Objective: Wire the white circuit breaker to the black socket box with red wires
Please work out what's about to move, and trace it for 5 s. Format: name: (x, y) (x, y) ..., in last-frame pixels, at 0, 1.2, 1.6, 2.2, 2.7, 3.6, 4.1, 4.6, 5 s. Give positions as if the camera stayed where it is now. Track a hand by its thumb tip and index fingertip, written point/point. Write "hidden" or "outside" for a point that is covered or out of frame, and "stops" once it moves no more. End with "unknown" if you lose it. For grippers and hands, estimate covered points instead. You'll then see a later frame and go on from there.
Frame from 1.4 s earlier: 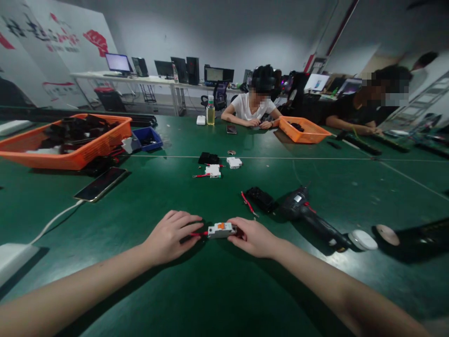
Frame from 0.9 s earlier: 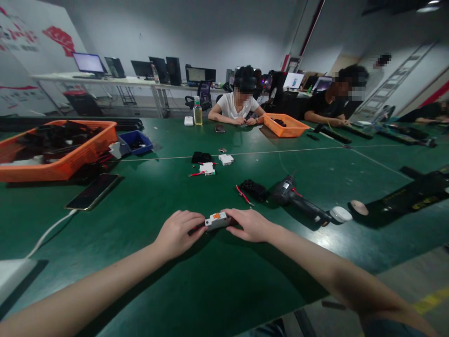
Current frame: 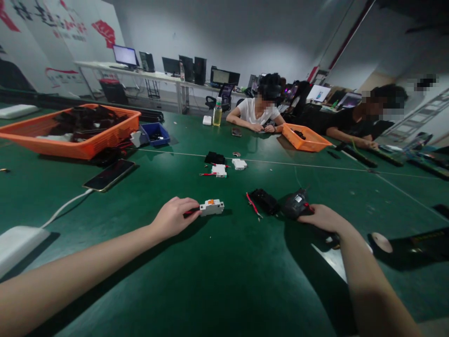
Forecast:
white circuit breaker with orange switch: (212, 207) (210, 211) (210, 212) (211, 212) (214, 211) (214, 214) stops
red wire with ring terminal: (253, 205) (253, 205) (253, 205) (253, 205) (253, 205) (253, 205) (258, 205) (244, 219) (241, 224)
black cordless drill: (306, 210) hidden (255, 222) (255, 223) (311, 196) (301, 203) stops
left hand: (200, 212)/(201, 208) (200, 216)/(202, 214) (201, 216)/(203, 213) (201, 216)/(204, 213) (200, 217)/(204, 212) (201, 218)/(204, 213) (201, 220)/(206, 216) stops

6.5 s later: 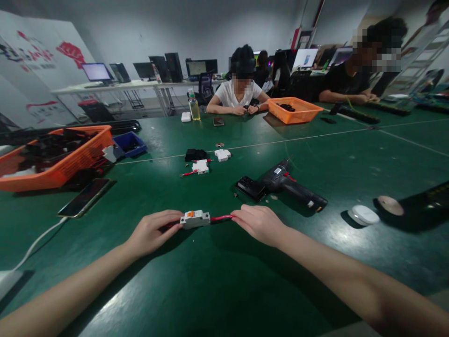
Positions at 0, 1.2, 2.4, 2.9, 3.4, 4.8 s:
red wire with ring terminal: (224, 218) (225, 221) (216, 226) stops
black cordless drill: (288, 183) (288, 183) (285, 184) (313, 177) (289, 249) (241, 251)
right hand: (234, 219)/(232, 216) (234, 226)/(232, 215) (282, 191)/(290, 184) (299, 172)/(302, 175) (299, 253)/(261, 260) (241, 259)/(238, 262)

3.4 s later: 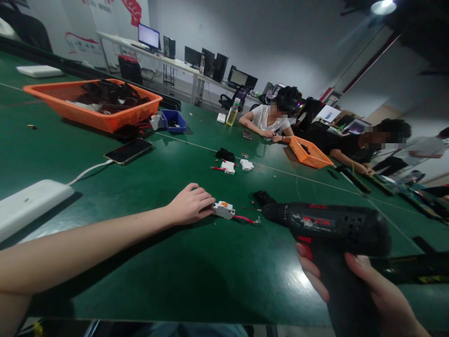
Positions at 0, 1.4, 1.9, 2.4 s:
black cordless drill: (333, 242) (300, 235) (315, 237) (307, 198)
left hand: (213, 210)/(216, 202) (213, 209)/(216, 203) (212, 210)/(216, 198) (238, 222)/(243, 216)
right hand: (336, 247)/(297, 249) (302, 239)/(279, 245) (320, 240)/(290, 236) (298, 205)/(306, 207)

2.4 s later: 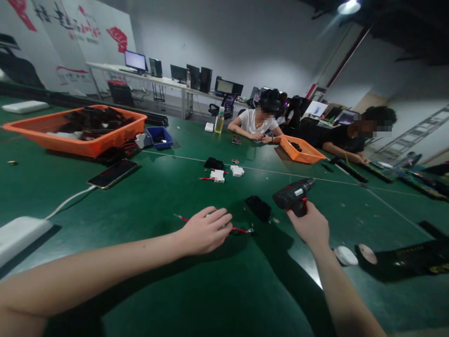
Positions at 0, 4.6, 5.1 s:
white circuit breaker with orange switch: (219, 226) (213, 219) (213, 219)
red wire with ring terminal: (241, 230) (237, 219) (237, 219)
black cordless drill: (297, 199) (301, 217) (301, 217)
left hand: (226, 236)/(231, 228) (230, 303)/(252, 278) (230, 305)/(252, 278)

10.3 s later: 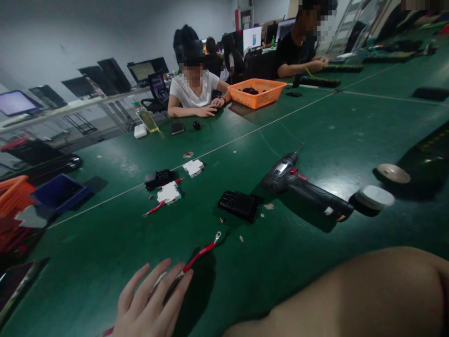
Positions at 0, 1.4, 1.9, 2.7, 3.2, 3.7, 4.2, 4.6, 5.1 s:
red wire with ring terminal: (108, 331) outside outside outside outside outside outside outside outside
red wire with ring terminal: (202, 252) (196, 254) (183, 258) (185, 257) (184, 257) (185, 256) (184, 256) (184, 256) (186, 249)
left hand: (184, 290)/(192, 271) (180, 277)/(182, 268) (170, 279)/(170, 270) (169, 278)/(169, 270) (169, 278)/(169, 270) (169, 278)/(168, 271) (169, 279)/(168, 270) (169, 277)/(168, 271) (171, 273)/(171, 263)

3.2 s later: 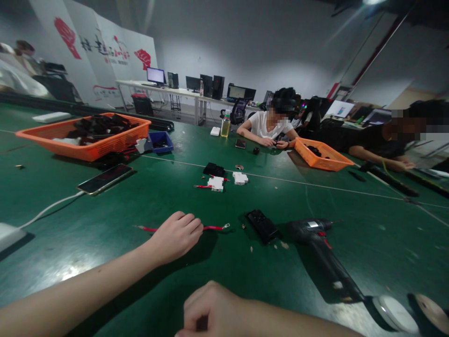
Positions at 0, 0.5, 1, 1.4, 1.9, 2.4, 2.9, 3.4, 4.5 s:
right hand: outside (211, 277)/(231, 285) (218, 303)/(237, 297) (214, 324)/(237, 304) (203, 329)/(223, 313) unknown

